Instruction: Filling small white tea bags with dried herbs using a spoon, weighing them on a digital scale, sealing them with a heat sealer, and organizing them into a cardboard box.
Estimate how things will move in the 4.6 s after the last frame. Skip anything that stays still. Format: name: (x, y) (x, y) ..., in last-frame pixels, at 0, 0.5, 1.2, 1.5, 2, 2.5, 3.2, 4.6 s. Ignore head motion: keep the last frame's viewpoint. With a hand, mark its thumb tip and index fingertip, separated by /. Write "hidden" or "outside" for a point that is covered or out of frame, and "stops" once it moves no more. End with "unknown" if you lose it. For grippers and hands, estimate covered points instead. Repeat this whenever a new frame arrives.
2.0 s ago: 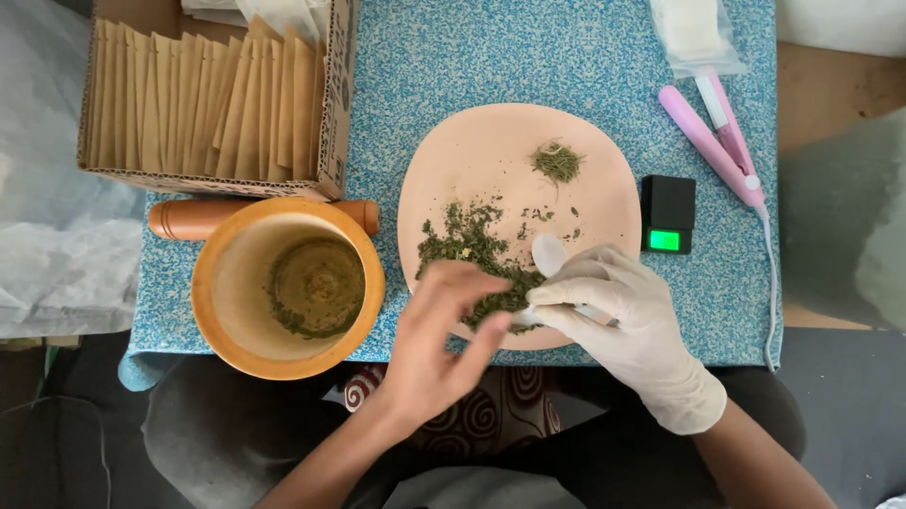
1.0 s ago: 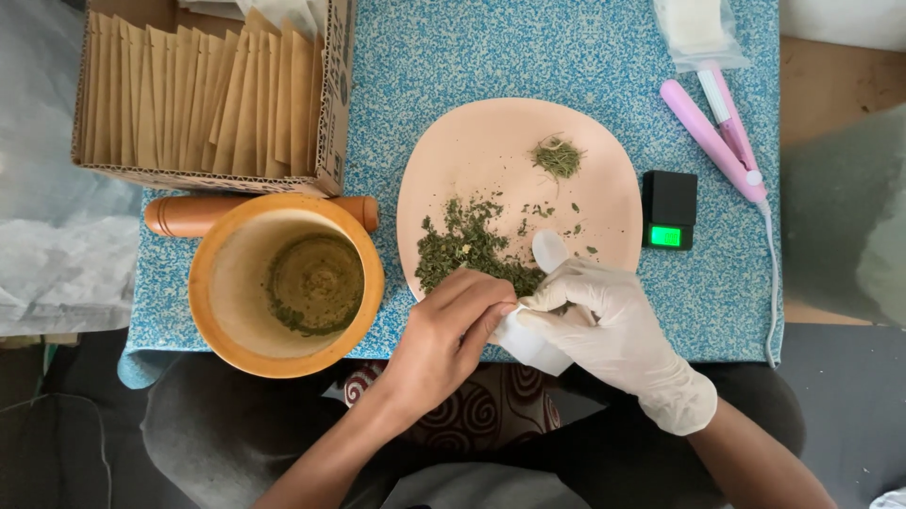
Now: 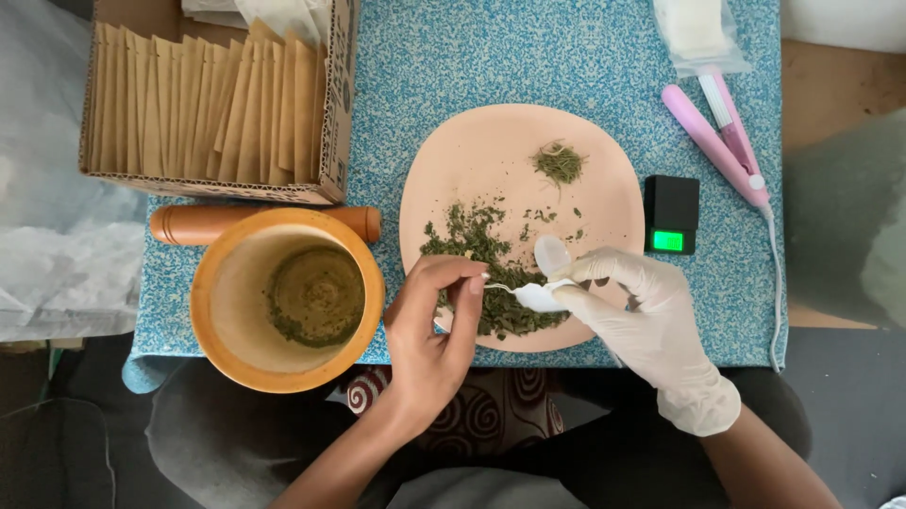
small white drawstring tea bag: (538, 297) (529, 288) (534, 294) (530, 307) (521, 277) (496, 284) (508, 295) (519, 291)
left hand: (478, 283)/(479, 269) (512, 316)/(511, 288) (517, 313)/(514, 292) (513, 312)/(519, 302) (514, 313)/(517, 300) (508, 319)/(503, 309) (491, 306)/(509, 241) (495, 298)/(509, 274)
right hand: (561, 300)/(565, 285) (547, 309)/(546, 289) (554, 300)/(550, 282) (541, 316)/(537, 286) (525, 320)/(539, 287) (532, 302)/(535, 285) (538, 304)/(534, 295) (532, 310)/(519, 287)

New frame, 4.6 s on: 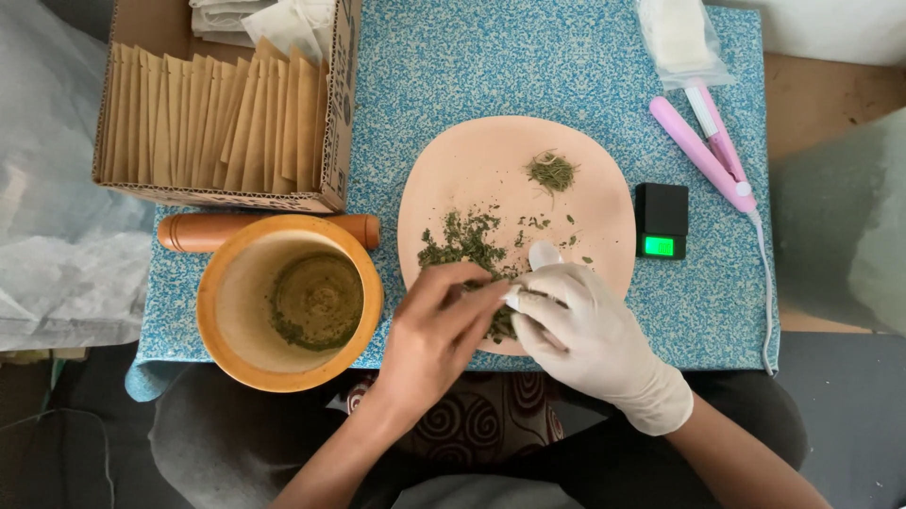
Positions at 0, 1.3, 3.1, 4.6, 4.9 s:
small white drawstring tea bag: (512, 297) (512, 288) (529, 328) (535, 347) (531, 333)
left hand: (490, 304)/(503, 280) (499, 321)/(490, 288) (526, 323)/(527, 272) (533, 346)/(535, 330) (524, 329)/(526, 318)
right hand: (526, 316)/(513, 293) (547, 295)/(528, 290) (526, 326)/(507, 266) (494, 394)/(490, 288) (507, 393)/(489, 303)

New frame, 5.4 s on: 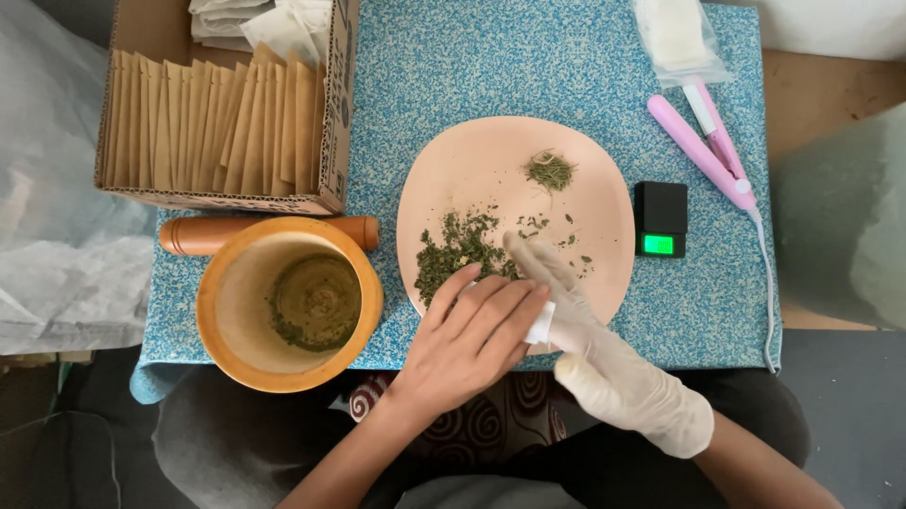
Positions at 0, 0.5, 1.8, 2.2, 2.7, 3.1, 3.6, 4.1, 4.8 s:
small white drawstring tea bag: (539, 324) (526, 326) (512, 303) (497, 296) (472, 288) (487, 307) (490, 338) (562, 438) (572, 463)
white plastic spoon: hidden (546, 261) (546, 261) (546, 261) (559, 285) (533, 292) (508, 285) (471, 290) (500, 302)
left hand: (534, 328)/(540, 284) (541, 344)/(534, 284) (514, 327)/(516, 266) (500, 322)/(499, 264) (478, 315)/(465, 255) (490, 336)/(481, 272) (495, 367)/(485, 300) (555, 462)/(566, 401) (563, 481)/(575, 424)
right hand: (552, 357)/(497, 274) (543, 326)/(503, 264) (550, 324)/(527, 316) (596, 290)/(585, 270) (572, 300)/(590, 307) (557, 314)/(561, 308) (531, 311)/(528, 295) (495, 304)/(499, 294) (529, 331)/(524, 317)

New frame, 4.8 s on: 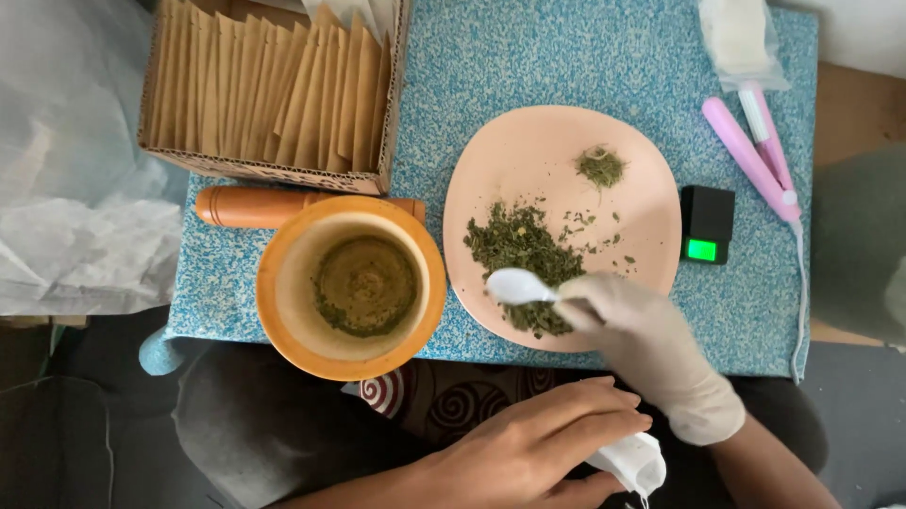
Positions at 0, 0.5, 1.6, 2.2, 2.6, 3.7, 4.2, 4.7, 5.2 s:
small white drawstring tea bag: (631, 461) (621, 449) (538, 315) (536, 253) (540, 229) (545, 234) (547, 234) (542, 237) (549, 243)
white plastic spoon: (545, 293) (583, 310) (588, 245) (642, 215) (670, 205) (675, 206) (677, 216) (718, 208) (725, 215)
left hand: (618, 478)/(638, 422) (610, 470)/(628, 411) (547, 339)/(538, 284) (537, 277)/(538, 224) (544, 253)/(542, 193) (550, 262)/(552, 201) (552, 263)/(552, 198) (557, 263)/(551, 196) (562, 267)/(560, 207)
right hand: (567, 323)/(564, 310) (610, 338)/(606, 320) (591, 266)/(596, 260) (618, 224)/(629, 233) (638, 216)/(640, 224) (640, 220)/(644, 230) (640, 225)/(645, 234) (676, 217)/(671, 215) (669, 224)/(661, 226)

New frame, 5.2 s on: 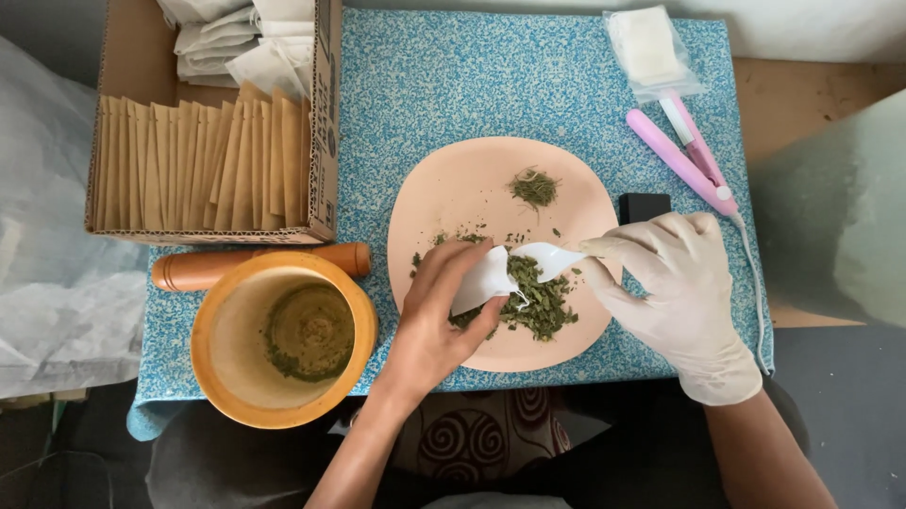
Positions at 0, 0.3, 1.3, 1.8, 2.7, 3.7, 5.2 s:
small white drawstring tea bag: (484, 280) (493, 284) (480, 312) (468, 310) (495, 259) (483, 298) (480, 294)
white plastic spoon: (569, 259) (560, 269) (510, 303) (504, 258) (650, 209) (564, 254) (567, 248)
left hand: (502, 301)/(488, 245) (506, 306)/(495, 252) (498, 336)/(486, 277) (494, 339)/(469, 273) (511, 287)/(493, 229) (492, 316)/(475, 269) (491, 313)/(472, 265)
right hand: (593, 251)/(584, 254) (583, 268)/(578, 259) (556, 295)/(559, 296) (548, 270)/(597, 192) (674, 177)/(658, 142) (561, 228)/(564, 221) (581, 215)/(578, 219)

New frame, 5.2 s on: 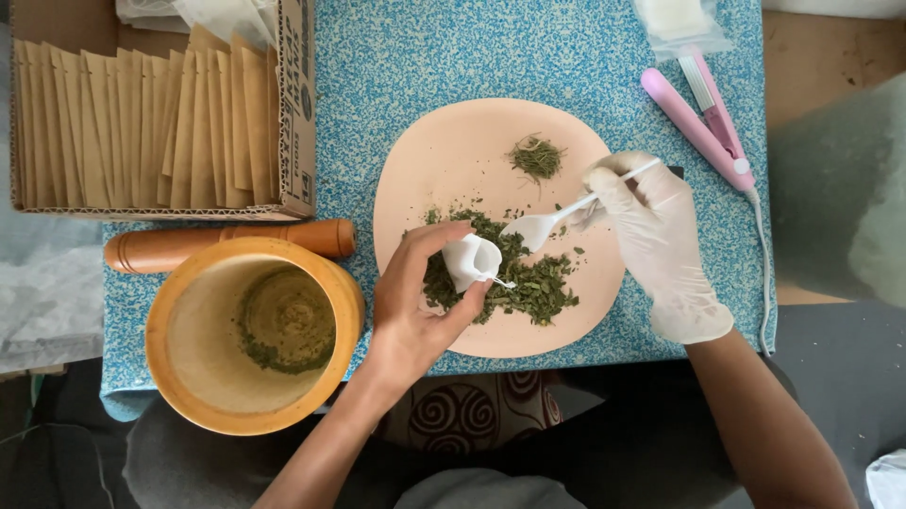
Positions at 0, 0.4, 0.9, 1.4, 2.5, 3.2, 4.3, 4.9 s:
small white drawstring tea bag: (471, 260) (470, 260) (470, 262) (471, 268) (487, 281) (503, 297) (504, 291) (474, 269)
white plastic spoon: (569, 211) (584, 210) (586, 222) (586, 232) (580, 252) (572, 273) (653, 280) (580, 186)
left hand: (484, 281)/(464, 227) (483, 282)/(461, 228) (488, 283)/(467, 228) (491, 283)/(476, 233) (503, 294)/(498, 247) (521, 312)/(522, 263) (518, 315)/(513, 260) (484, 295)/(468, 240)
right hand: (587, 173)/(583, 178) (624, 161)/(622, 175) (627, 180)/(621, 199) (620, 200)/(618, 211) (595, 230)/(592, 242) (578, 259)/(577, 250) (719, 259)/(697, 271) (614, 180)/(599, 168)

